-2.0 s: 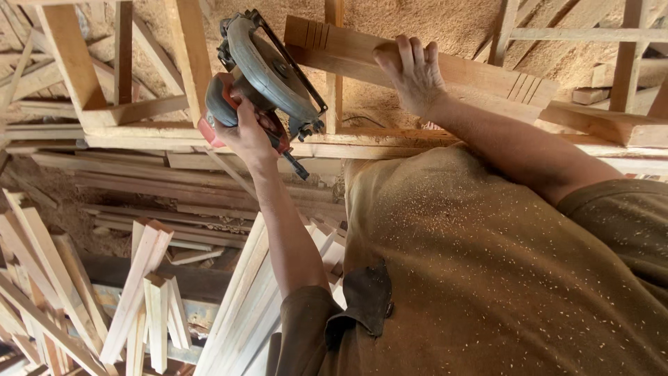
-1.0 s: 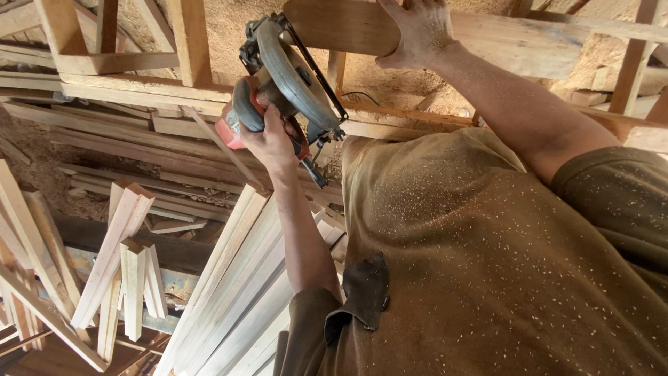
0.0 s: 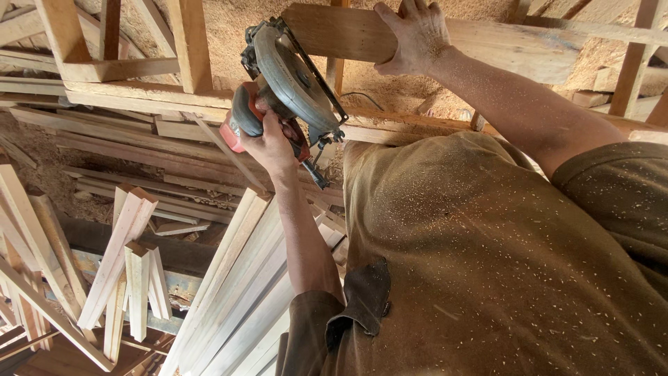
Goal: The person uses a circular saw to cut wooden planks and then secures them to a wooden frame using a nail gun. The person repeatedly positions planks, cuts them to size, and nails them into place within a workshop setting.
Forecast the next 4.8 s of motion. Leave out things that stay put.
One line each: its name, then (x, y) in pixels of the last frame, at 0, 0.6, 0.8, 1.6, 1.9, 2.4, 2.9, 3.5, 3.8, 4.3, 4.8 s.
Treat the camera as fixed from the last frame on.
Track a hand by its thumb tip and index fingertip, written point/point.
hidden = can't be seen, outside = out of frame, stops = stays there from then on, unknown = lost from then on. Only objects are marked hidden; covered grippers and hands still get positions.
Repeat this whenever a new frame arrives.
red and grey circular saw: (283, 94) (278, 85) (276, 80) (235, 69) (192, 81) (197, 87) (199, 88) (201, 92) (224, 104) (282, 102) (291, 95)
grooved wooden plank: (436, 42) (437, 48) (437, 47) (460, 40) (472, 40) (459, 41) (455, 54) (450, 67) (446, 59) stops
left hand: (268, 113)/(247, 90) (262, 106)/(242, 82) (258, 98)/(238, 76) (220, 86)/(198, 62) (180, 96)/(157, 74) (192, 112)/(175, 93) (198, 111)/(185, 92) (186, 111)/(164, 83) (206, 122)/(182, 90) (270, 124)/(245, 92) (276, 118)/(256, 89)
right hand: (385, 67)/(380, 5) (384, 72)/(386, 10) (386, 72)/(388, 11) (404, 66)/outside (408, 66)/outside (411, 69)/outside unknown

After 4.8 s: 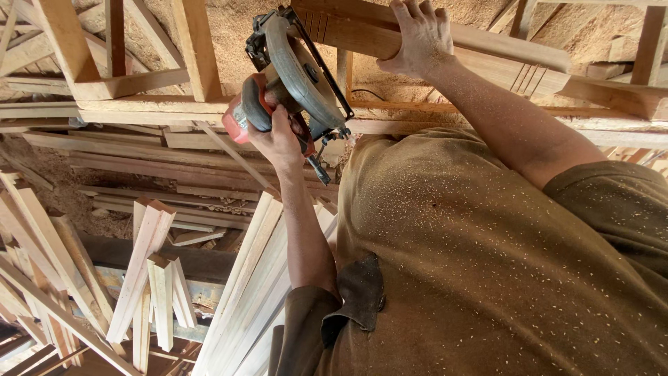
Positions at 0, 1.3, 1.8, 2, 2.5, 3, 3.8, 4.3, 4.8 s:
red and grey circular saw: (289, 88) (283, 68) (275, 59) (276, 80) (278, 103) (293, 104) (295, 95) (291, 90) (285, 77)
grooved wooden plank: (434, 42) (437, 49) (439, 38) (437, 34) (447, 24) (438, 32) (441, 38) stops
left hand: (278, 110)/(257, 85) (264, 88)/(245, 57) (256, 65)/(243, 43) (259, 96)/(242, 70) (269, 124)/(247, 98) (282, 119)/(263, 98) (282, 115)/(263, 93) (277, 111)/(256, 87) (269, 97)/(250, 74)
right hand: (386, 65)/outside (387, 66)/(398, 6) (393, 61)/(388, 1) (406, 58)/(386, 7) (390, 61)/outside (390, 64)/outside (398, 65)/(382, 0) (398, 67)/(382, 3) (397, 68)/(384, 6)

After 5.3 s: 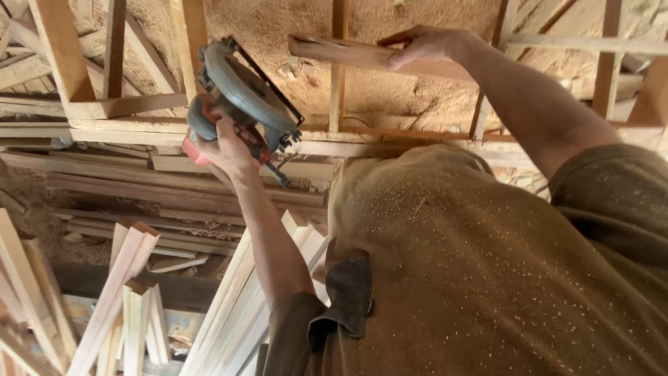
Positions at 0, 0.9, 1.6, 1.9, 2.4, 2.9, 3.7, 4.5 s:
red and grey circular saw: (242, 104) (213, 110) (199, 111) (199, 113) (200, 114) (200, 111) (183, 116) (183, 116)
grooved wooden plank: (423, 61) (423, 55) (417, 55) (415, 55) (414, 55) (413, 57) (409, 58) (417, 57)
left hand: (227, 121)/(208, 97) (198, 126)/(179, 107) (194, 128)/(174, 112) (195, 128)/(187, 118) (202, 130)/(192, 120) (198, 121)/(191, 115) (212, 131)/(208, 130) (309, 40)/(304, 34)
right hand: (389, 72)/(378, 42) (396, 63)/(402, 40) (391, 62)/(403, 30) (392, 63)/(400, 29) (392, 61)/(400, 31) (393, 76)/(383, 23) (379, 75)/(374, 44) (405, 74)/(410, 47)

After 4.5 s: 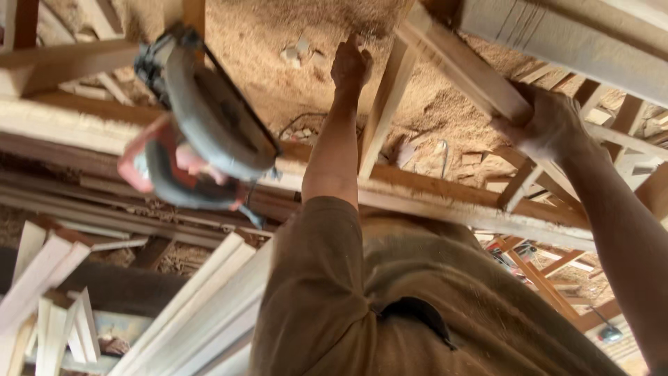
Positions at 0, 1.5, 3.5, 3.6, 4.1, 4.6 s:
grooved wooden plank: (511, 110) (509, 96) hidden (483, 133) (487, 138) (489, 144)
thin wood splinter: hidden (375, 129) (384, 102) (385, 96) (383, 96) (378, 99)
left hand: (369, 35)/(363, 23) (373, 154)/(389, 160) (364, 104)/(361, 91) (370, 97)/(370, 82) (365, 86)/(370, 81) (354, 90)/(366, 84)
right hand: (493, 125)/(502, 92) (476, 66)/(493, 41) unknown

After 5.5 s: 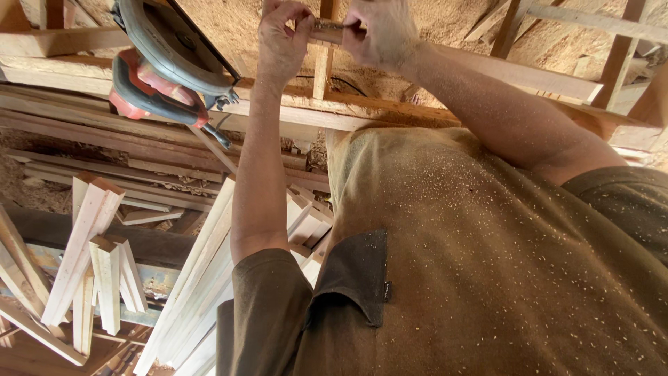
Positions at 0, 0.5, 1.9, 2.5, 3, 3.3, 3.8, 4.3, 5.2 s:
grooved wooden plank: (447, 59) (449, 60) (442, 55) (444, 51) (445, 48) (450, 50) (461, 59) (445, 77) (437, 77)
thin wood splinter: (328, 25) (330, 24) (320, 21) (326, 19) (327, 16) (334, 20) (335, 60) (334, 102) (334, 104)
left hand: (309, 19)/(311, 16) (322, 20)/(313, 17) (301, 11)/(302, 12) (314, 7)/(304, 5) (316, 3)/(308, 5) (317, 9)/(307, 13) (319, 61)/(314, 60) (319, 99)/(300, 96) (327, 100)/(322, 101)
right hand: (347, 28)/(353, 32) (339, 46)/(358, 28) (328, 44)/(348, 26) (330, 40)/(354, 20) (333, 33)/(357, 21) (336, 39)/(359, 26) (364, 91)/(349, 48) (369, 108)/(349, 60) (368, 106)/(345, 59)

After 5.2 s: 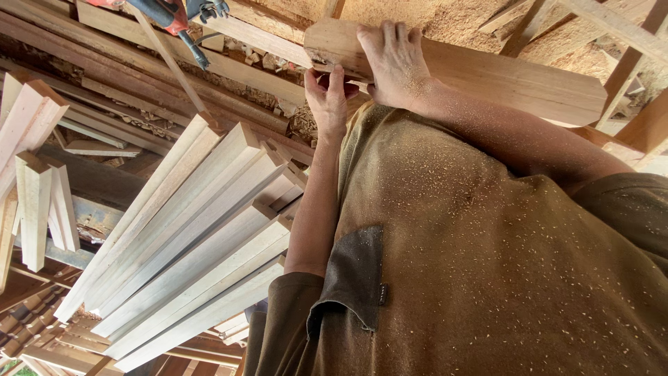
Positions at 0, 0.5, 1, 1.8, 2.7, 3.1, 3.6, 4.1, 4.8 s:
grooved wooden plank: (454, 73) (451, 73) (450, 73) (454, 69) (453, 61) (458, 38) (445, 10) (480, 39) (446, 46)
thin wood splinter: (342, 73) (339, 75) (341, 75) (330, 111) hidden hidden (333, 51) (377, 31) outside
left hand: (337, 66)/(329, 66) (329, 73)/(308, 64) (323, 72)/(310, 68) (319, 96)/(311, 88) (339, 91)/(335, 54) (314, 62)/(290, 36) (319, 28)/(316, 20) (375, 21)/(370, 18) outside
right hand: (375, 86)/(365, 26) (381, 86)/(364, 26) (378, 86)/(363, 26) (376, 84)/(366, 22) (377, 75)/(365, 16) (369, 51)/outside (354, 12)/outside (383, 37)/(380, 41) (408, 12)/(407, 14)

